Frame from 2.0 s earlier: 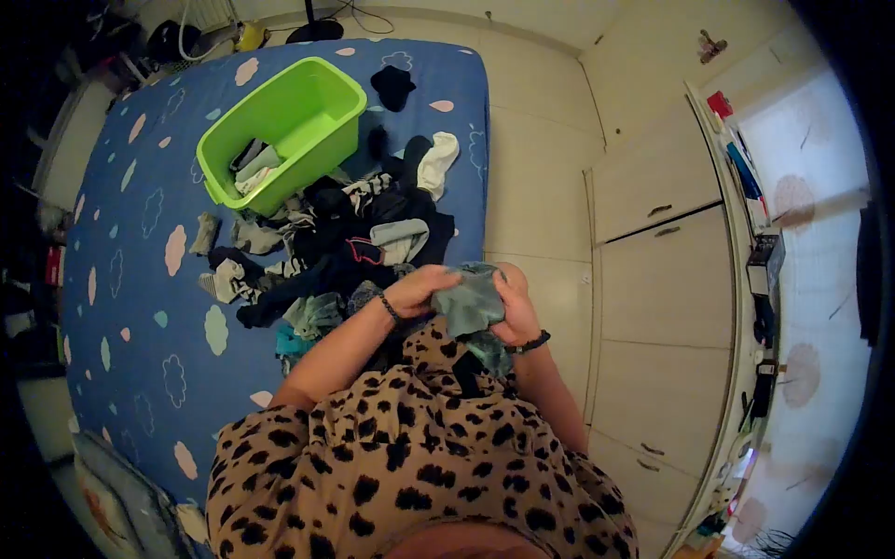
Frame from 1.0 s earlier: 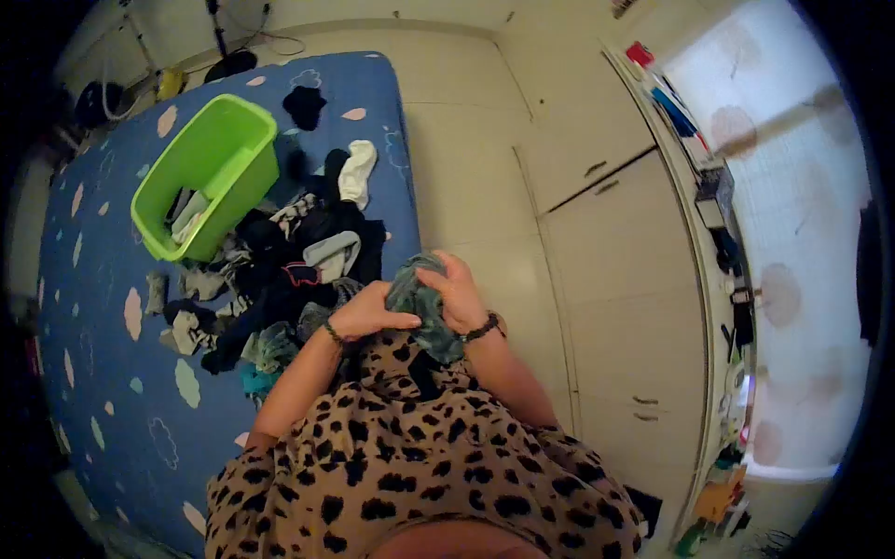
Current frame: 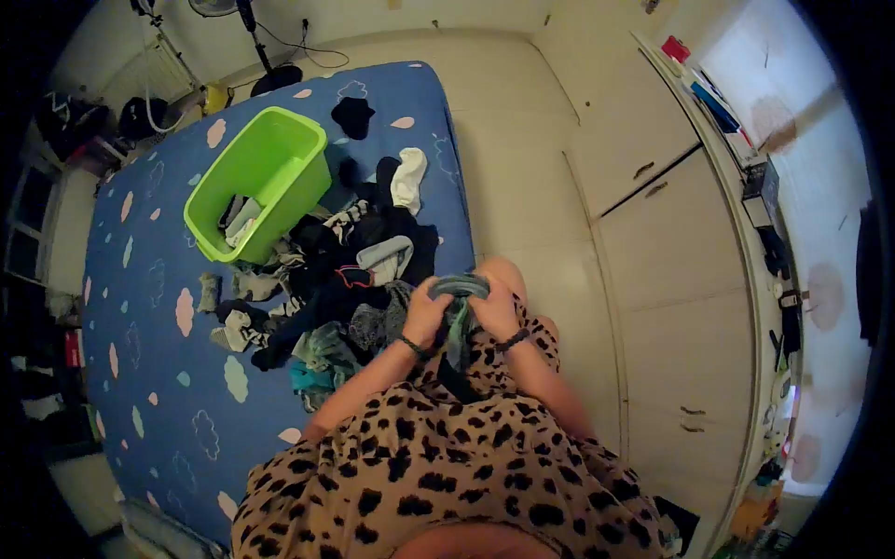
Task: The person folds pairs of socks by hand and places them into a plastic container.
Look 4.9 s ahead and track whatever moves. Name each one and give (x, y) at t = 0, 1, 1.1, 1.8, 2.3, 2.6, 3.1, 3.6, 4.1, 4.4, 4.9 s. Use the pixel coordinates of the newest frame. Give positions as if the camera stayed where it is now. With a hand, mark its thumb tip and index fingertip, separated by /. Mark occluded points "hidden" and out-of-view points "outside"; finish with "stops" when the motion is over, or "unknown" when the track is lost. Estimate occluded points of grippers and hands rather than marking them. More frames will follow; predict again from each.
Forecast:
green tie-dye sock: (459, 300) (450, 292) (467, 280) (450, 277) (447, 267) (424, 271) (421, 291) (454, 302) (431, 313) (425, 313) (407, 320)
left hand: (454, 293)/(452, 287) (443, 275)/(440, 264) (470, 298)/(454, 275) (440, 281)/(434, 268) (440, 272)/(430, 254) (417, 252)/(420, 254) (433, 280)/(446, 268) (365, 303)/(367, 294) (329, 341)/(324, 346) (350, 345)/(342, 335) (268, 357)/(264, 351)
right hand: (478, 299)/(468, 282) (462, 289)/(458, 271) (476, 272)/(476, 261) (458, 264)/(464, 249) (454, 272)/(459, 251) (424, 296)/(430, 275) (446, 288)/(449, 272) (550, 286)/(549, 281) (529, 267)/(535, 264) (489, 275)/(499, 256) (441, 306)/(445, 286)

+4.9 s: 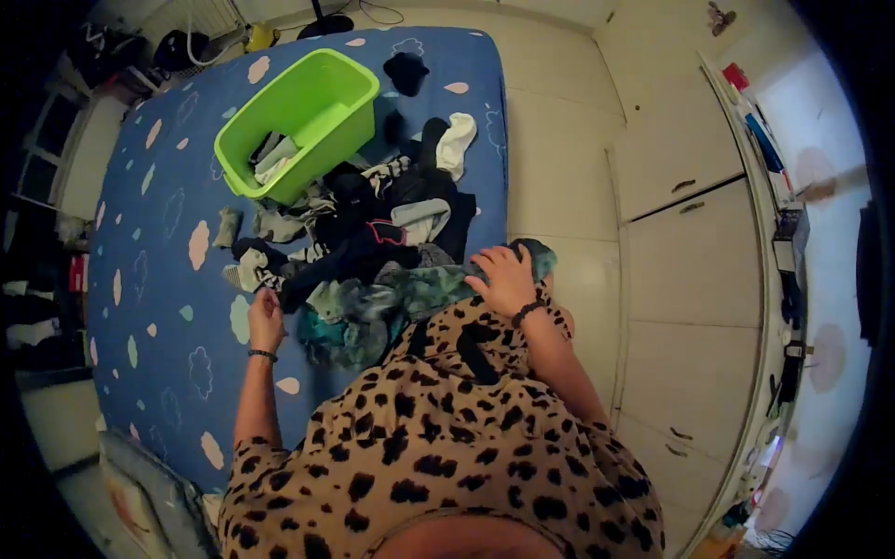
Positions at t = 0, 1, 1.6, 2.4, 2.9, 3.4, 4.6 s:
green tie-dye sock: (434, 286) (464, 262) (478, 282) (480, 286) (490, 286) (477, 287) (471, 294)
left hand: (281, 303)/(278, 296) (409, 263)/(409, 242) (469, 281)/(482, 262) (463, 288)/(474, 271) (435, 316)/(434, 282) (376, 314)/(377, 301) (392, 311)/(389, 304)
right hand: (471, 278)/(478, 259) (555, 267)/(553, 250) (515, 297)/(520, 281) (529, 290)/(539, 285) (581, 244)/(582, 243) (591, 238)/(576, 240) (413, 333)/(409, 321)

